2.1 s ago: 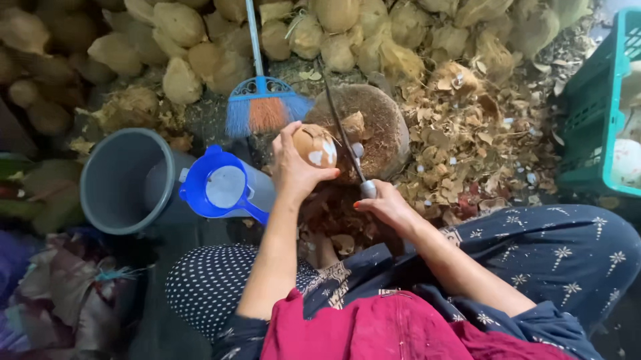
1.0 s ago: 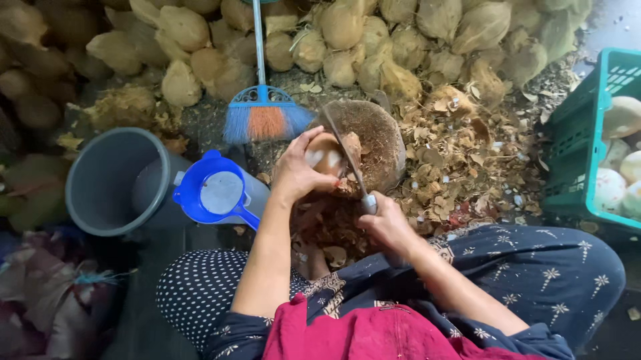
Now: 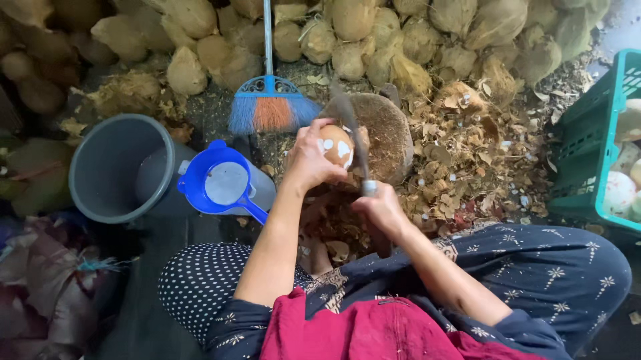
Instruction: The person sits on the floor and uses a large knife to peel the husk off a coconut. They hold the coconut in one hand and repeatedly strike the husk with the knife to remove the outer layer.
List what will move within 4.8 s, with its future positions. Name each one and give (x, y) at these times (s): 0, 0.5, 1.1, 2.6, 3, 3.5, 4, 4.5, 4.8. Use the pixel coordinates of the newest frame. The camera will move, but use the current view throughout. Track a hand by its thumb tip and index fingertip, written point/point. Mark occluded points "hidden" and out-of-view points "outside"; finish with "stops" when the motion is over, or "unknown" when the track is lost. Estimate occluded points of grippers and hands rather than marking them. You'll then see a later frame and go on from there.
large curved knife: (361, 157) (355, 152) (368, 170) (372, 156) (373, 155) (357, 155) (370, 168) (370, 173) (368, 151)
left hand: (344, 175)/(333, 123) (341, 170)/(330, 122) (347, 169)/(328, 121) (346, 176)/(325, 125) (351, 174)/(311, 125) (349, 183)/(326, 128) (344, 182)/(310, 124) (348, 165)/(322, 119) (341, 167)/(315, 119)
right hand: (352, 205)/(358, 203) (347, 206)/(356, 214) (358, 197)/(366, 193) (370, 197)/(378, 188) (364, 201)/(371, 193) (357, 208)/(362, 198) (364, 213)/(372, 204) (354, 205)/(359, 204) (365, 205)/(371, 203)

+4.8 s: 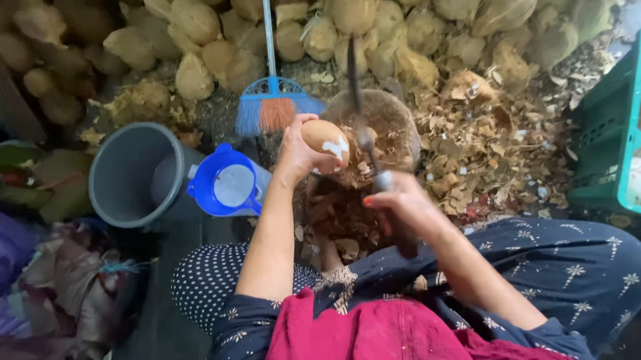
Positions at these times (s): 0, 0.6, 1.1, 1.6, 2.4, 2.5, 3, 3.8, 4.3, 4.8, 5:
partly shelled brown coconut: (324, 144) (321, 153) (318, 154) (314, 153) (317, 155) (315, 153) (318, 157) (319, 157) (319, 155) (331, 153) (334, 153)
large curved knife: (369, 148) (354, 165) (352, 168) (350, 165) (348, 175) (350, 171) (356, 161) (356, 173) (361, 169) (366, 135) (366, 169)
left hand: (344, 165)/(316, 118) (338, 175)/(313, 125) (333, 173)/(311, 127) (329, 172)/(309, 127) (332, 172)/(309, 125) (328, 169)/(304, 124) (332, 177)/(305, 128) (333, 175)/(306, 127) (334, 173)/(306, 125) (352, 180)/(322, 128) (357, 177)/(322, 128)
right hand: (367, 203)/(374, 201) (343, 208)/(351, 200) (349, 212)/(354, 210) (349, 212)/(353, 210) (351, 223)/(357, 227) (350, 215)/(357, 217) (351, 209)/(357, 205) (355, 218)/(358, 211) (356, 212)/(361, 208) (356, 197)/(370, 188) (359, 204)/(365, 205)

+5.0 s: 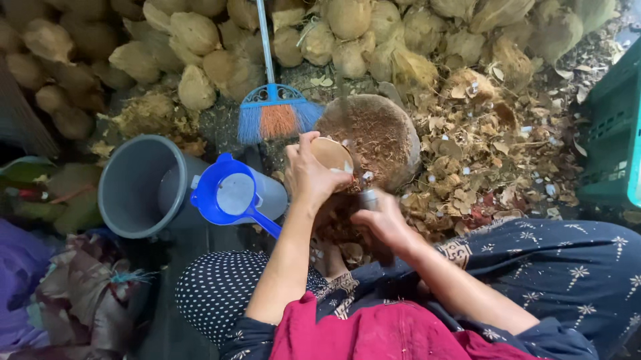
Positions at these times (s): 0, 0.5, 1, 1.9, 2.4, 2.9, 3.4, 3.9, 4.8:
partly shelled brown coconut: (330, 160) (327, 160) (325, 159) (317, 163) (326, 167) (332, 170) (331, 163) (345, 152) (326, 157)
large curved knife: (363, 175) (357, 178) (364, 177) (358, 176) (369, 173) (364, 178) (356, 166) (332, 162) (364, 173)
left hand: (354, 183)/(317, 136) (345, 184)/(319, 137) (336, 181)/(323, 136) (338, 185)/(301, 133) (344, 182)/(321, 140) (352, 191)/(320, 136) (355, 187)/(320, 137) (363, 179)/(328, 142) (355, 181)/(311, 133)
right hand: (356, 210)/(363, 211) (357, 220)/(360, 215) (353, 213)/(359, 207) (356, 219)/(362, 211) (370, 225)/(371, 216) (368, 228)/(370, 217) (371, 219)/(376, 201) (369, 211)/(378, 193) (372, 223)/(373, 216)

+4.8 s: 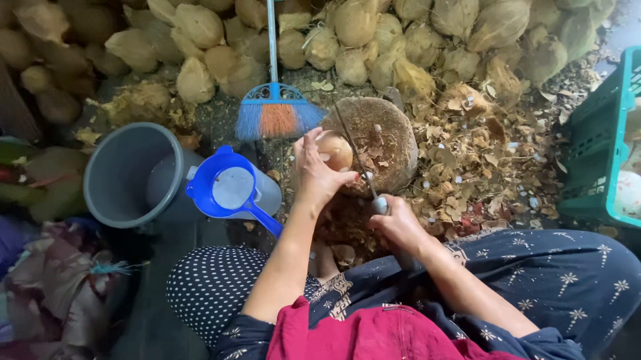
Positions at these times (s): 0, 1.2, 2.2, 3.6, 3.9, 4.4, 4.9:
partly shelled brown coconut: (332, 154) (340, 161) (336, 168) (340, 160) (343, 158) (337, 162) (333, 158)
large curved knife: (365, 173) (340, 167) (357, 172) (342, 160) (332, 164) (372, 165) (355, 158)
left hand: (358, 179)/(319, 129) (359, 188)/(330, 138) (351, 196)/(328, 142) (350, 192)/(332, 143) (357, 192)/(336, 142) (349, 186)/(329, 139) (351, 184)/(319, 136)

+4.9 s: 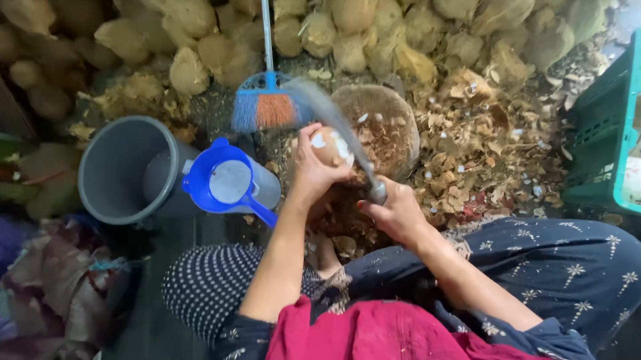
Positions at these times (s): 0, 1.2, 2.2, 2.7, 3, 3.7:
large curved knife: (355, 148) (361, 152) (344, 150) (340, 149) (331, 154) (354, 151)
left hand: (351, 175)/(317, 126) (365, 171)/(321, 119) (359, 184)/(338, 127) (359, 184)/(341, 123) (360, 179)/(339, 125) (356, 184)/(333, 130)
right hand: (362, 205)/(371, 199) (367, 210)/(372, 202) (361, 213)/(368, 200) (368, 210)/(371, 197) (360, 218)/(369, 206) (373, 209)/(378, 200)

